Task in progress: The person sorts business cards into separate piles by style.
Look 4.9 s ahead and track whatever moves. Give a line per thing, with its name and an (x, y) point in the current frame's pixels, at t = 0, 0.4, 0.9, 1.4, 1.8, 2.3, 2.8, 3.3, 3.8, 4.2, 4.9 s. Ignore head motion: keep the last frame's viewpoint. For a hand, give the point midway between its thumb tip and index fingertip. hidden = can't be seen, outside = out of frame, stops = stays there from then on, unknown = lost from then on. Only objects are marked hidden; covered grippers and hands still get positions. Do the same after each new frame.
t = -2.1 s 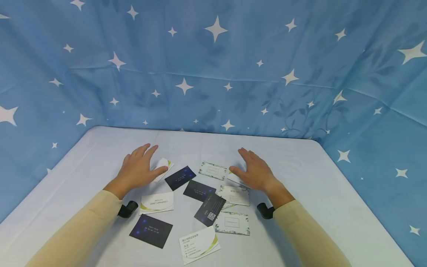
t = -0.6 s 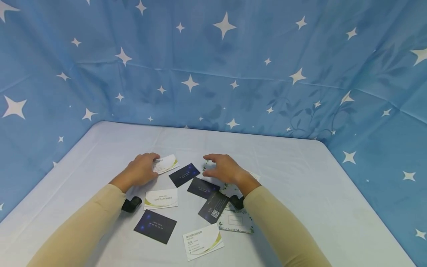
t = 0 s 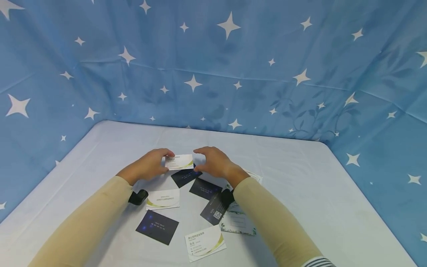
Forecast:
white and gold business card: (179, 162) (179, 157) (178, 153) (177, 150) (175, 150) (173, 149) stops
left hand: (174, 163) (174, 159) (173, 153) (172, 150) (171, 150) (169, 148) (169, 148) (175, 150) (182, 170) (183, 177) (182, 175)
right hand: (197, 160) (195, 157) (192, 153) (191, 150) (189, 149) (188, 150) (187, 149) (189, 150) (194, 166) (192, 172) (190, 171)

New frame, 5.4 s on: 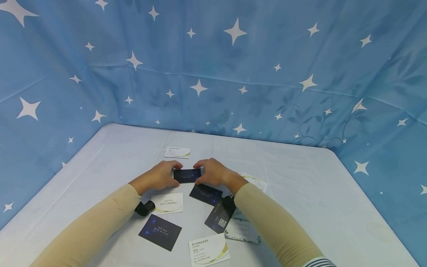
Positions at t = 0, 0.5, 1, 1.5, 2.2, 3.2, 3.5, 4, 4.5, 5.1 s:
dark blue business card: (187, 176) (188, 176) (185, 168) (180, 156) (177, 152) (178, 155) (177, 162) (177, 170) stops
left hand: (183, 176) (182, 175) (179, 168) (174, 155) (172, 150) (173, 153) (172, 161) (172, 170) (169, 177) (163, 202)
right hand: (196, 175) (197, 175) (197, 168) (192, 157) (188, 152) (189, 155) (189, 162) (189, 170) (187, 177) (177, 202)

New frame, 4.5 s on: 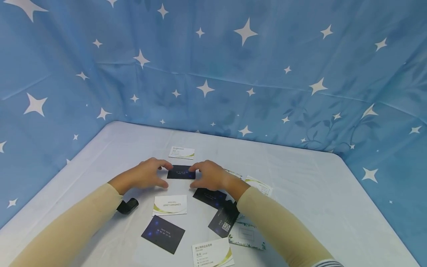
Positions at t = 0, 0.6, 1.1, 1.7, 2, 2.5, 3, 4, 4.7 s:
white and gold business card: (170, 205) (171, 205) (170, 204) (174, 188) (178, 175) (181, 157) (182, 153) stops
left hand: (173, 178) (167, 204) (167, 206) (168, 190) (171, 174) (177, 156) (177, 151) stops
right hand: (192, 179) (182, 204) (183, 204) (187, 189) (190, 176) (193, 158) (193, 153) stops

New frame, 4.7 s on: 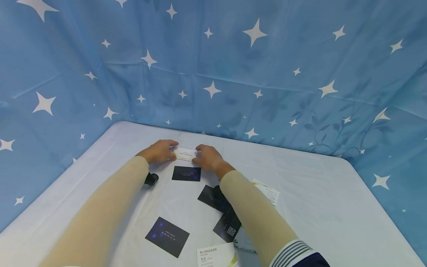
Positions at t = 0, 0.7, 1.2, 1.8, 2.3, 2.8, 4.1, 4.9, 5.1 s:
white and gold business card: (217, 256) (217, 256) (217, 256) (217, 256) (216, 257) (217, 254) (216, 229) (197, 171) (193, 163)
left hand: (180, 151) (197, 171) (210, 212) (215, 254) (212, 263) (213, 260) (211, 233) (189, 169) (186, 161)
right hand: (198, 154) (220, 173) (229, 224) (232, 262) (233, 260) (233, 255) (232, 232) (211, 173) (207, 164)

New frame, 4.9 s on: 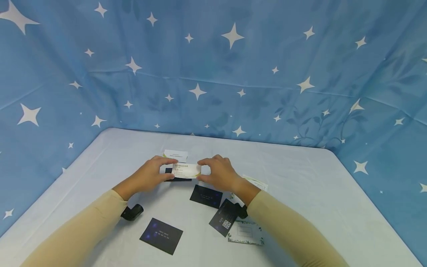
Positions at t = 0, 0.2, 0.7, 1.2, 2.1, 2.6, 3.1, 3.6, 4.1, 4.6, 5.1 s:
white and gold business card: (186, 171) (183, 163) (176, 155) stops
left hand: (178, 169) (175, 162) (171, 152) (169, 152) (169, 152) (183, 164) (211, 197) (235, 190) (248, 179) stops
right hand: (200, 171) (195, 163) (188, 154) (186, 154) (186, 154) (201, 167) (231, 199) (254, 188) (263, 188) (264, 189) (263, 185)

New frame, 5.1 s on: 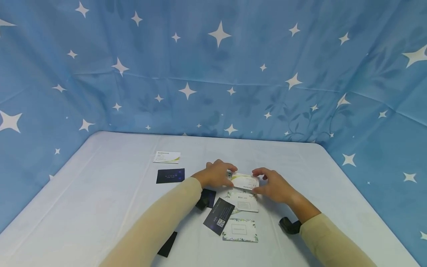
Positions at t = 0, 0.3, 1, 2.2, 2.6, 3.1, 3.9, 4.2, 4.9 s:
white and gold business card: (245, 182) (241, 175) (200, 159) (167, 155) stops
left hand: (240, 178) (235, 173) (193, 155) (160, 151) (158, 153) (158, 155) (160, 155) (160, 154) (165, 174)
right hand: (255, 182) (253, 177) (213, 159) (181, 155) (178, 155) (179, 156) (180, 158) (181, 158) (184, 173)

